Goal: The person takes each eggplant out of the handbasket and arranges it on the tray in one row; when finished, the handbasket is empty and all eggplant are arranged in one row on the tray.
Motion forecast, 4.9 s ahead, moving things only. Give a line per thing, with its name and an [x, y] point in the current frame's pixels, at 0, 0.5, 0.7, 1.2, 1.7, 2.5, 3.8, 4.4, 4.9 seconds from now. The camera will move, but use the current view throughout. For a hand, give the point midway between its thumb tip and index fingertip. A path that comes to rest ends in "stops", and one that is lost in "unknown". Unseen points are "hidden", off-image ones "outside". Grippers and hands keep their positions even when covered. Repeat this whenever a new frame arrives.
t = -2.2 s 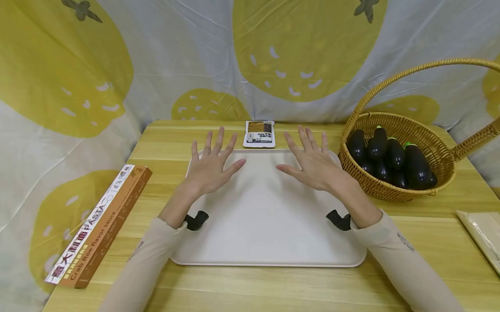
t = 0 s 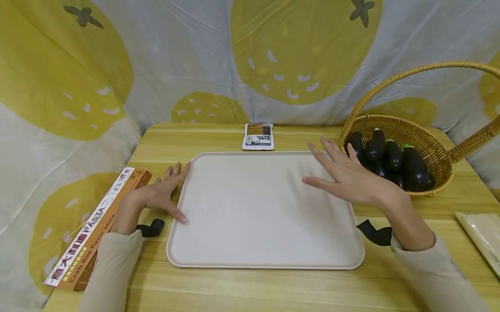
right hand: [303, 161] [331, 172] [355, 165] [393, 137] [375, 129] [373, 129] [372, 136] [368, 138] [367, 137]

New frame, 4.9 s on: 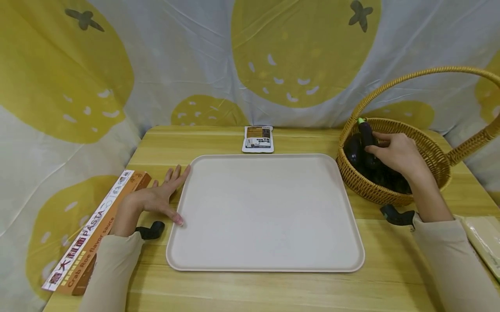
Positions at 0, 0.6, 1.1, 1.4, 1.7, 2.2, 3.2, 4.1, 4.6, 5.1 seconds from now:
dark purple eggplant: [369, 146] [374, 162] [343, 182] [294, 178] [245, 176] [218, 179] [198, 186] [190, 187] stops
right hand: [366, 140] [373, 156] [337, 176] [285, 174] [238, 171] [210, 174] [194, 179] [183, 184] [192, 180] [272, 162]

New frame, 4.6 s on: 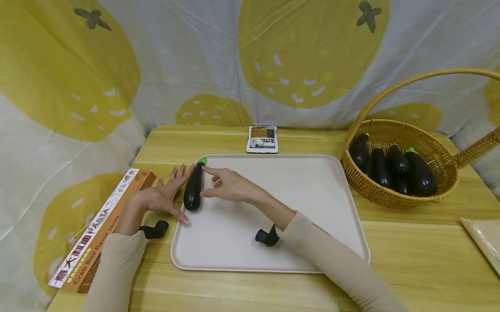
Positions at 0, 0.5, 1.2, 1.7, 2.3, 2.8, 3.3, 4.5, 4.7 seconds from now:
dark purple eggplant: [420, 172] [420, 172] [420, 172] [420, 172] [420, 172] [425, 174] [423, 174] [416, 167] [406, 172]
right hand: [197, 179] [278, 163] [392, 146] [419, 150] [421, 152] [417, 158] [417, 158] [412, 152] [399, 158]

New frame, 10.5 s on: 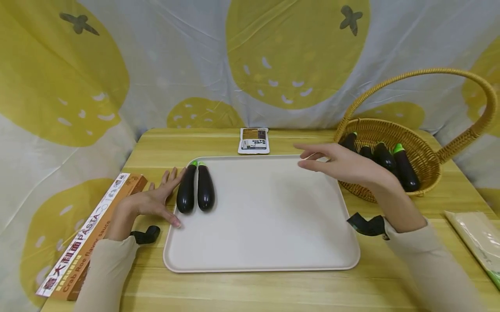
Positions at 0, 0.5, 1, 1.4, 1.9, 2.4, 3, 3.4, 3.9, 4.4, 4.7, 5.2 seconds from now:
dark purple eggplant: [384, 157] [384, 157] [384, 157] [384, 157] [383, 159] [383, 158] [385, 154] [382, 163] [334, 171] [265, 177] [240, 177] [221, 185]
right hand: [291, 155] [354, 145] [378, 141] [378, 142] [376, 148] [381, 149] [384, 147] [383, 155] [334, 168] [260, 175] [233, 175] [213, 183]

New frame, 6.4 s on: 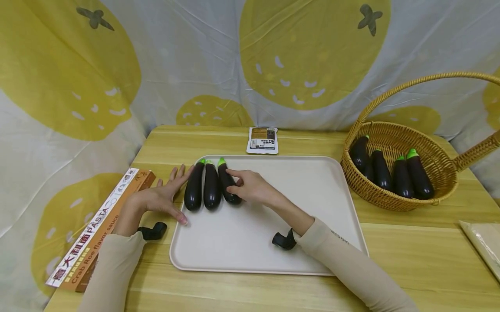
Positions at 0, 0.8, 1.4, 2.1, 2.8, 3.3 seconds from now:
right hand: [221, 180] [220, 180] [231, 172] [310, 150] [369, 144] [361, 142]

